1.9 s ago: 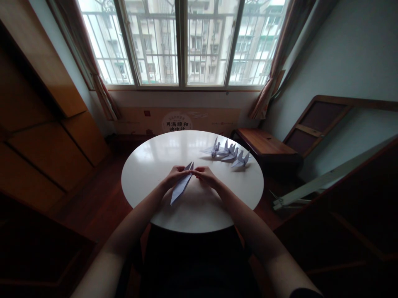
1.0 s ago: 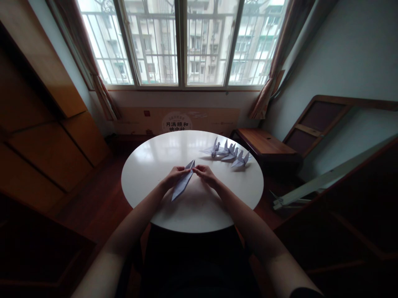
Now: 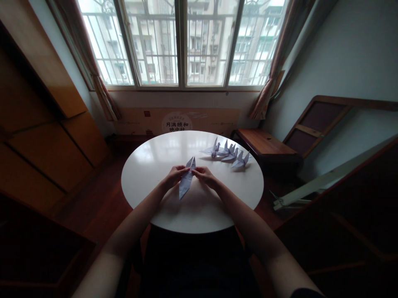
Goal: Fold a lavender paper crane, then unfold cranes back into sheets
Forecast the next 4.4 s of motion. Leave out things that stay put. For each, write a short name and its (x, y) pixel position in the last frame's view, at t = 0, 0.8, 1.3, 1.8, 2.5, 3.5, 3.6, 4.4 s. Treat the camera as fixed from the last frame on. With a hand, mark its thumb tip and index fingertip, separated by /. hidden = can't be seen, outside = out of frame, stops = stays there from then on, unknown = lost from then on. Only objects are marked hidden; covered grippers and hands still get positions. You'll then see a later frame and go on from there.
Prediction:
partly folded lavender paper crane: (187, 177) (188, 176) (188, 176) (188, 174) (190, 172) (192, 168) (192, 167) (192, 163)

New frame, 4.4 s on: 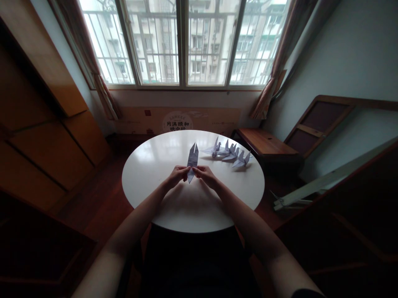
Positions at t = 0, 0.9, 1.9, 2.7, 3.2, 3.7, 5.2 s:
partly folded lavender paper crane: (193, 162) (191, 171) (190, 182) (190, 184) (190, 184) (191, 182) (196, 173)
left hand: (191, 167)/(191, 174) (191, 167)/(190, 174) (187, 163)/(185, 170) (184, 161)/(180, 166) (183, 160)/(182, 164) (190, 167)/(188, 170) (195, 174)/(188, 181)
right hand: (192, 168)/(194, 174) (193, 169)/(192, 176) (190, 176)/(194, 182) (190, 179)/(195, 184) (190, 179)/(193, 184) (190, 173)/(190, 179) (196, 165)/(195, 170)

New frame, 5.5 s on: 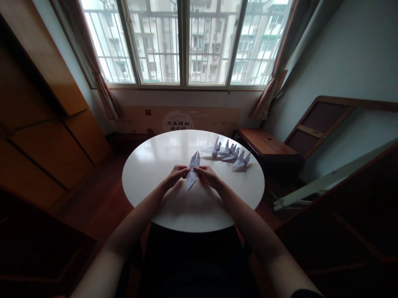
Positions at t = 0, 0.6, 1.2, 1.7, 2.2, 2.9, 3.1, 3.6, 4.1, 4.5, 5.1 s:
partly folded lavender paper crane: (193, 171) (194, 169) (202, 162) (203, 162) (203, 162) (194, 170) (194, 172) (192, 176) (189, 176) stops
right hand: (194, 168)/(194, 172) (195, 166)/(196, 170) (202, 159)/(205, 165) (203, 159)/(206, 163) (204, 159)/(207, 162) (193, 169)/(195, 171) (195, 166)/(197, 168) (194, 167)/(197, 170) (193, 169)/(198, 176) (192, 170)/(195, 178) (192, 170)/(194, 178)

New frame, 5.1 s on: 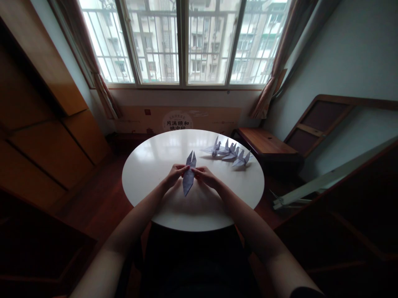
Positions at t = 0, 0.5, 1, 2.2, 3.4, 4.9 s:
partly folded lavender paper crane: (189, 173) (190, 173) (190, 175) (193, 182) (193, 171) (196, 168)
right hand: (192, 170)/(194, 177) (192, 170)/(193, 177) (192, 173)/(193, 179) (190, 180)/(192, 183) (194, 166)/(197, 172) (196, 164)/(197, 168)

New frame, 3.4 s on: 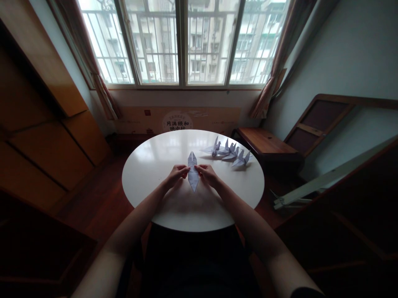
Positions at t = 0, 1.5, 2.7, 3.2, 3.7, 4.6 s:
partly folded lavender paper crane: (193, 171) (195, 168) (195, 168) (201, 165) stops
left hand: (191, 168)/(187, 174) (195, 173)/(192, 179) (194, 171)/(193, 176) (196, 174)/(191, 179) (191, 166)/(187, 176) (196, 175)/(193, 179)
right hand: (194, 166)/(197, 173) (196, 164)/(197, 168) (195, 166)/(196, 169) (201, 160)/(202, 164) (202, 159)/(204, 163) (204, 158)/(206, 162)

